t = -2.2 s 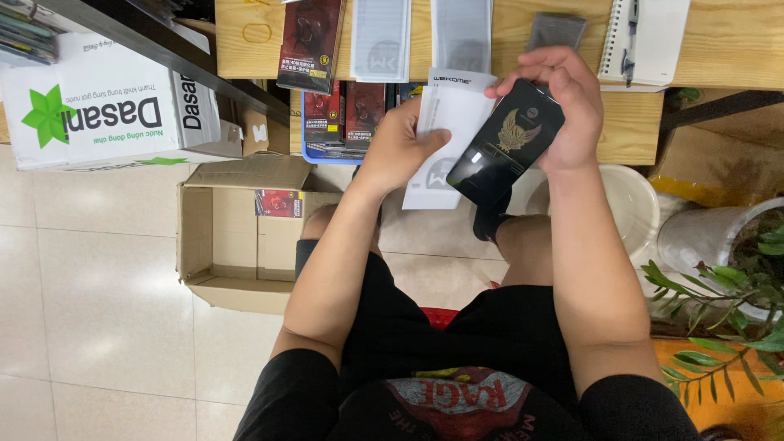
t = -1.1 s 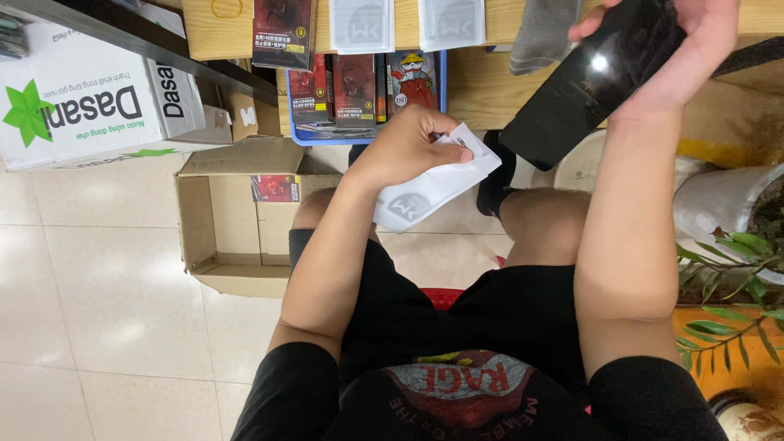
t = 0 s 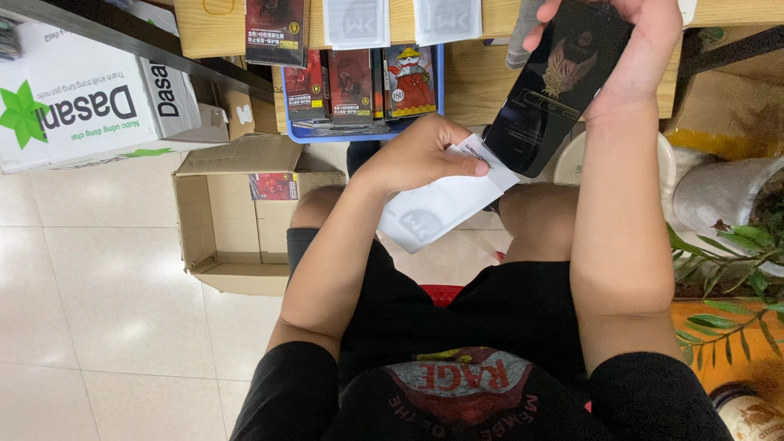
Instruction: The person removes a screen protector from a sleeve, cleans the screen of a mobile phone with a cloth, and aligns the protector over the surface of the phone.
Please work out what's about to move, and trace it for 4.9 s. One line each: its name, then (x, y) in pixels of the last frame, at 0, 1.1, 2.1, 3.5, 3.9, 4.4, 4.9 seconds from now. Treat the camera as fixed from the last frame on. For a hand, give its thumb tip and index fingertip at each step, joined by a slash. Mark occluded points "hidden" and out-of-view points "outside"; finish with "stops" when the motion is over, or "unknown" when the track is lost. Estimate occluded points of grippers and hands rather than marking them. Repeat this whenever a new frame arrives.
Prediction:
black screen protector with wing logo: (557, 89) (466, 84) hidden hidden hidden hidden hidden
white translucent sleeve: (446, 196) (449, 161) (440, 108) (399, 51) (445, 49) (437, 47) (436, 39)
left hand: (488, 171)/(472, 178) (467, 109)/(468, 114) (455, 99)/(446, 79) (371, 41)/(358, 21) (421, 61)/(398, 55) (398, 52)/(389, 28) (382, 59)/(371, 16)
right hand: outside/(568, 1) (481, 35)/(460, 64) (459, 80)/(464, 41) (439, 97)/(443, 95) (448, 56)/(497, 41) (466, 43)/(489, 27) (484, 38)/(488, 36)

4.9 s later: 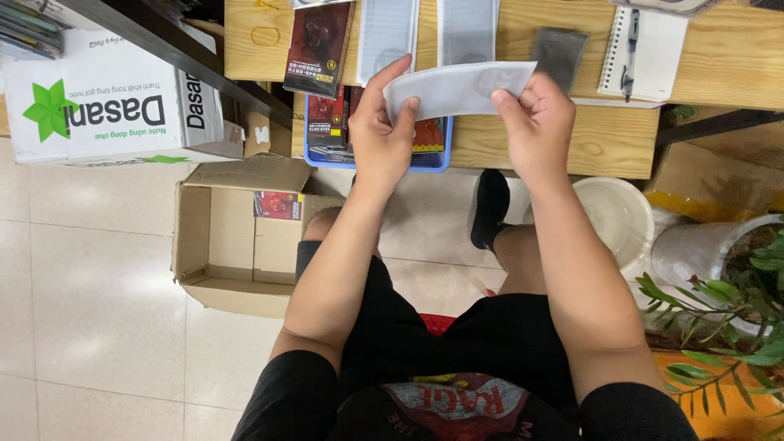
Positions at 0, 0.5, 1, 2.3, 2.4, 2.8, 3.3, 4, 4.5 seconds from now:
white translucent sleeve: (458, 89) (456, 102) (459, 98) (486, 45) (491, 33) (463, 46) (469, 34) (464, 32) (472, 33)
left hand: (412, 100)/(407, 65) (422, 103)/(385, 55) (441, 107)/(394, 56) (438, 113)/(418, 75) (455, 130)/(441, 101) (458, 138)/(452, 122) (457, 90)/(436, 53) (464, 82)/(440, 46) (406, 85)/(374, 60)
right hand: (497, 93)/(501, 92) (496, 101)/(496, 113) (463, 108)/(501, 90) (520, 76)/(515, 70) (511, 69)/(510, 60) (458, 104)/(463, 77) (465, 87)/(482, 55) (466, 84)/(483, 53) (470, 94)/(484, 68)

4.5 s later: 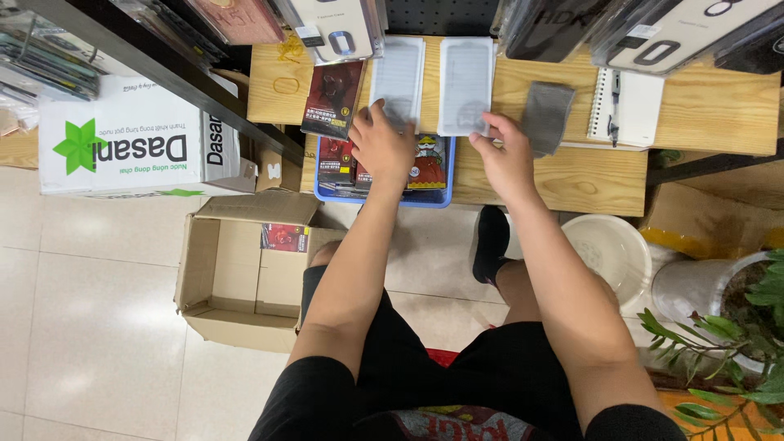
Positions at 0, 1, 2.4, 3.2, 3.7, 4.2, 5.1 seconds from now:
white translucent sleeve: (397, 82) (423, 92) (432, 132) (424, 123) (445, 145) (478, 166) (504, 203)
black screen protector with wing logo: hidden hidden hidden hidden hidden (505, 111) (554, 144)
left hand: (411, 128)/(382, 106) (404, 120)/(410, 121) (397, 100)/(466, 119) (386, 105)/(462, 121) (412, 109)/(471, 119) (456, 137)/(501, 158) (486, 177)/(525, 211)
right hand: (470, 137)/(483, 115) (474, 131)/(481, 116) (437, 176)/(440, 174) (437, 182)/(434, 181) (503, 133)/(498, 137) (551, 120)/(526, 109) (611, 111)/(553, 103)

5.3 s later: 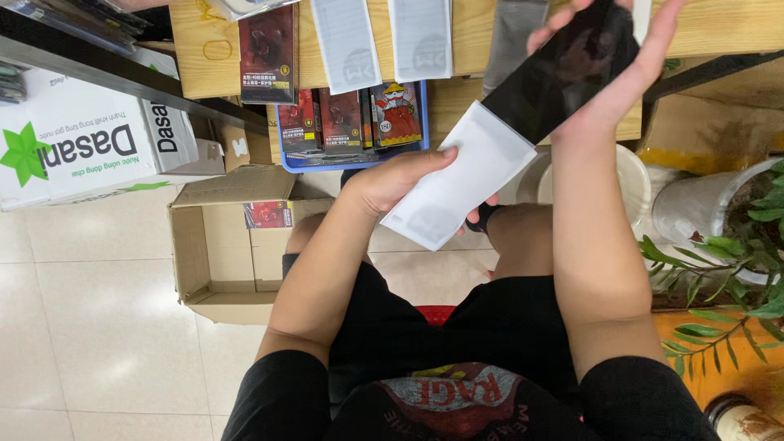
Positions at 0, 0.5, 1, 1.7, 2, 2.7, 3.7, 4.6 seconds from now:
white translucent sleeve: (459, 176) (461, 174) (428, 180) (394, 121) (382, 116) (385, 116) (312, 96) (311, 97)
black screen protector with wing logo: (564, 72) (586, 61) (482, 123) (429, 118) (421, 113) (421, 116) (347, 84) (343, 81)
left hand: (456, 151)/(494, 181) (456, 148)/(478, 170) (439, 109)/(486, 126) (390, 84)/(461, 90) (382, 84)/(433, 77) (386, 84)/(441, 88) (293, 56)/(379, 56) (286, 56)/(384, 54)
right hand: (672, 6)/(611, 7) (702, 9)/outside (556, 23)/(491, 44) (486, 104)/(466, 30) (449, 128)/(424, 65) (446, 122)/(425, 58) (378, 211)/(345, 162) (351, 207)/(333, 164)

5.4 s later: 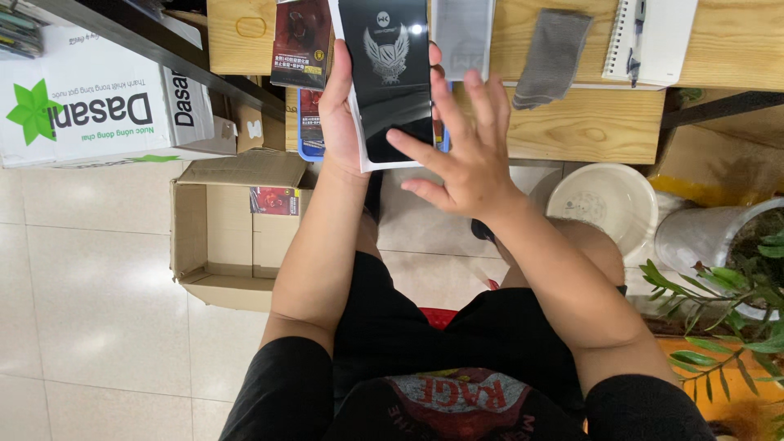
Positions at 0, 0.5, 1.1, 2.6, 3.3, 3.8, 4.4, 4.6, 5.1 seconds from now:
white translucent sleeve: (354, 93) (368, 94) (409, 109) (426, 117) (417, 107) (386, 86) (385, 86) (385, 84) (361, 82)
black screen protector with wing logo: (390, 78) (407, 81) (449, 107) (459, 111) (460, 106) (423, 85) (423, 83) (421, 82) (394, 69)
left hand: (339, 43)/(424, 42) (357, 45)/(443, 53) (414, 66)/(475, 69) (429, 74)/(475, 63) (421, 61)/(465, 64) (380, 42)/(423, 36) (379, 42)/(446, 38) (377, 43)/(434, 28) (344, 35)/(421, 16)
right hand: (406, 190)/(389, 134) (405, 207)/(375, 151) (474, 131)/(489, 42) (489, 110)/(498, 29) (500, 102)/(516, 23) (485, 110)/(455, 64) (487, 106)/(455, 65) (485, 103)/(455, 58) (459, 122)/(432, 85)

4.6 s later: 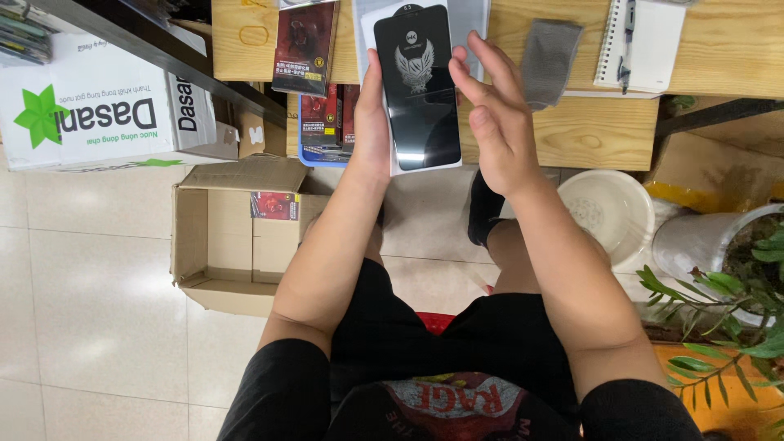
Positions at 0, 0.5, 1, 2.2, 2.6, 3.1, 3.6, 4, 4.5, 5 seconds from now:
white translucent sleeve: (383, 91) (361, 89) (344, 93) (374, 113) (374, 113) (378, 87) (428, 96) (448, 111) (438, 103) (455, 114)
black screen protector with wing logo: (418, 88) (392, 76) (370, 69) (390, 77) (387, 76) (400, 71) (454, 108) (472, 113) (461, 107) (480, 116)
left hand: (376, 51)/(430, 37) (344, 43)/(418, 26) (318, 45)/(379, 18) (334, 50)/(395, 43) (331, 51)/(399, 44) (357, 40)/(400, 35) (443, 82)/(426, 27) (490, 137)/(463, 37) (472, 116)/(450, 32) (478, 125)/(477, 50)
right hand: (479, 108)/(450, 66) (454, 126)/(428, 92) (437, 135)/(420, 121) (424, 153)/(417, 120) (424, 150)/(422, 111) (414, 172)/(403, 127) (471, 121)/(447, 86) (489, 106)/(483, 53) (446, 130)/(483, 41) (480, 102)/(503, 33)

